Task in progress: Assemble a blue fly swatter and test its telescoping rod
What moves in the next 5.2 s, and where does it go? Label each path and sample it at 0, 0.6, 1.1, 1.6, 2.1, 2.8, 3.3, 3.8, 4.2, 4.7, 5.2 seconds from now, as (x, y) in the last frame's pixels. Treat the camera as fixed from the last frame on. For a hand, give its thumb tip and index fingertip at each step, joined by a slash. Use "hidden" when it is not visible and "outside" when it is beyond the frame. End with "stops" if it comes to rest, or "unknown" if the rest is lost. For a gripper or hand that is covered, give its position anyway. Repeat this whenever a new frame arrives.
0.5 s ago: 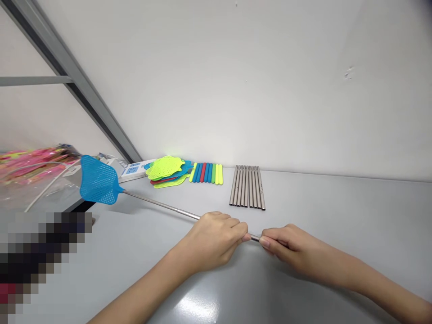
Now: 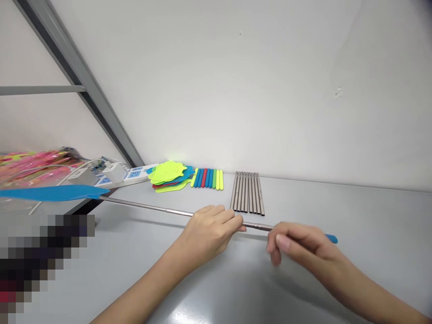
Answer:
blue telescoping fly swatter: (190, 214) (200, 234) (203, 233) (203, 226) (198, 224) (194, 215) (210, 219) (221, 216) (226, 216) (230, 219) (218, 219)
left hand: (241, 226)/(235, 228) (253, 248)/(256, 248) (262, 255)/(249, 257) (261, 265)/(242, 256) (256, 263)/(238, 251) (241, 244)/(225, 236) (240, 232)/(230, 230) (243, 224)/(238, 224) (246, 225)/(249, 216) (268, 239)/(271, 256) (254, 221)/(265, 224)
right hand: (274, 238)/(270, 257) (270, 251)/(273, 266) (266, 247)/(278, 284) (269, 268)/(290, 287) (274, 267)/(298, 290) (278, 253)/(300, 278) (277, 232)/(298, 265) (274, 222)/(292, 246) (276, 221)/(293, 245) (275, 220)/(291, 246) (275, 218)/(290, 247)

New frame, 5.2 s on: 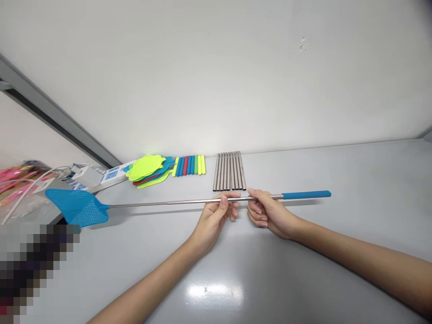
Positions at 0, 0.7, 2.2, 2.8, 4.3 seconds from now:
blue telescoping fly swatter: (192, 202) (200, 201) (193, 199) (180, 202) (183, 207)
left hand: (228, 197)/(240, 197) (223, 193)/(241, 196) (209, 177)/(215, 172) (210, 187)/(210, 205) (193, 190)/(192, 205)
right hand: (249, 190)/(263, 213) (248, 190)/(261, 213) (243, 189)/(237, 188) (246, 202)/(255, 216) (241, 204)/(254, 223)

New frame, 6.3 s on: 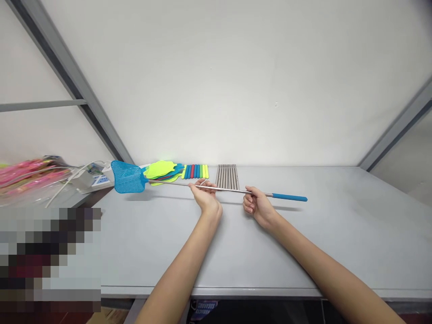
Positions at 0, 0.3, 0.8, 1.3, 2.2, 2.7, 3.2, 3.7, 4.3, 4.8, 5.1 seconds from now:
blue telescoping fly swatter: (207, 187) (211, 188) (211, 191) (207, 192) (205, 192) (205, 193) (204, 194) (207, 196) (206, 197) stops
left hand: (191, 186)/(204, 181) (205, 183)/(213, 184) (214, 184)/(217, 187) (214, 182)/(216, 184) (212, 182)/(214, 186) (209, 184)/(212, 187) (206, 180)/(211, 178) (211, 185)/(216, 188) (214, 186)/(218, 192) stops
right hand: (247, 187)/(254, 201) (247, 187)/(253, 201) (245, 189)/(252, 203) (243, 190)/(251, 204) (241, 190)/(249, 204) (241, 190)/(249, 203) (238, 196)/(249, 203) (239, 194)/(232, 196) (240, 195)/(234, 198) (241, 197)/(252, 205) (241, 198)/(252, 205)

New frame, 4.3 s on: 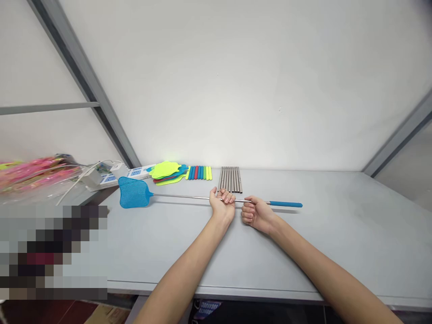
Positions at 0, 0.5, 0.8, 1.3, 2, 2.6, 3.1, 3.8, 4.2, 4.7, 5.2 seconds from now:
left hand: (217, 187)/(221, 193) (221, 187)/(221, 194) (220, 186)/(221, 194) (218, 187)/(221, 193) (215, 184)/(223, 187) (216, 184)/(223, 186) (216, 184)/(223, 184) (226, 187)/(228, 192) (226, 188)/(228, 193) (221, 189)/(225, 191) (220, 190)/(226, 192)
right hand: (242, 196)/(236, 200) (244, 199)/(255, 207) (244, 200)/(254, 207) (244, 200)/(254, 207) (244, 199)/(253, 206) (242, 196)/(238, 202) (243, 195)/(246, 205) (243, 196)/(250, 208) stops

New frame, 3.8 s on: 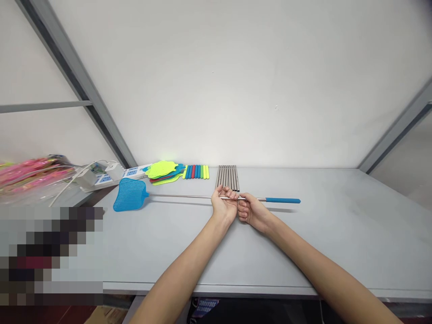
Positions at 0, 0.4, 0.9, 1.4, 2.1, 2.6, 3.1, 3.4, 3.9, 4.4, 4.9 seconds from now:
left hand: (223, 186)/(225, 191) (222, 187)/(225, 192) (218, 188)/(222, 190) (217, 189)/(223, 191) (211, 182)/(216, 181) (204, 183)/(214, 184) (202, 182)/(210, 183) (200, 180)/(207, 178) unknown
right hand: (240, 195)/(247, 206) (239, 194)/(247, 206) (237, 196)/(245, 207) (237, 197)/(245, 208) (234, 198)/(243, 209) (236, 198)/(246, 207) (239, 197)/(250, 207) (240, 197)/(251, 206) (243, 196)/(254, 205) (244, 196)/(257, 205) (246, 195)/(258, 204)

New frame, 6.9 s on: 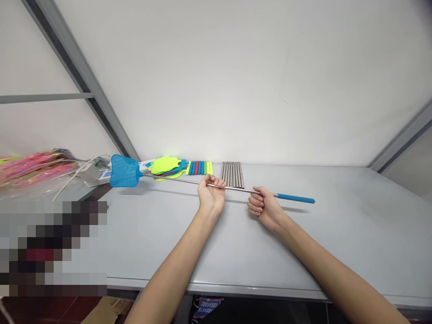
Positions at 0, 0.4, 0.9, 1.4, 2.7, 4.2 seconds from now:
blue telescoping fly swatter: (210, 185) (206, 182) (205, 183) (208, 184) (202, 184) (193, 184)
left hand: (210, 175)/(211, 180) (218, 175)/(219, 181) (221, 175)/(220, 186) (221, 176)/(221, 186) (220, 177)/(215, 186) (207, 176)/(206, 185)
right hand: (253, 188)/(264, 200) (253, 187)/(264, 200) (254, 187)/(266, 200) (255, 187)/(266, 200) (261, 179)/(267, 199) (250, 188)/(262, 199)

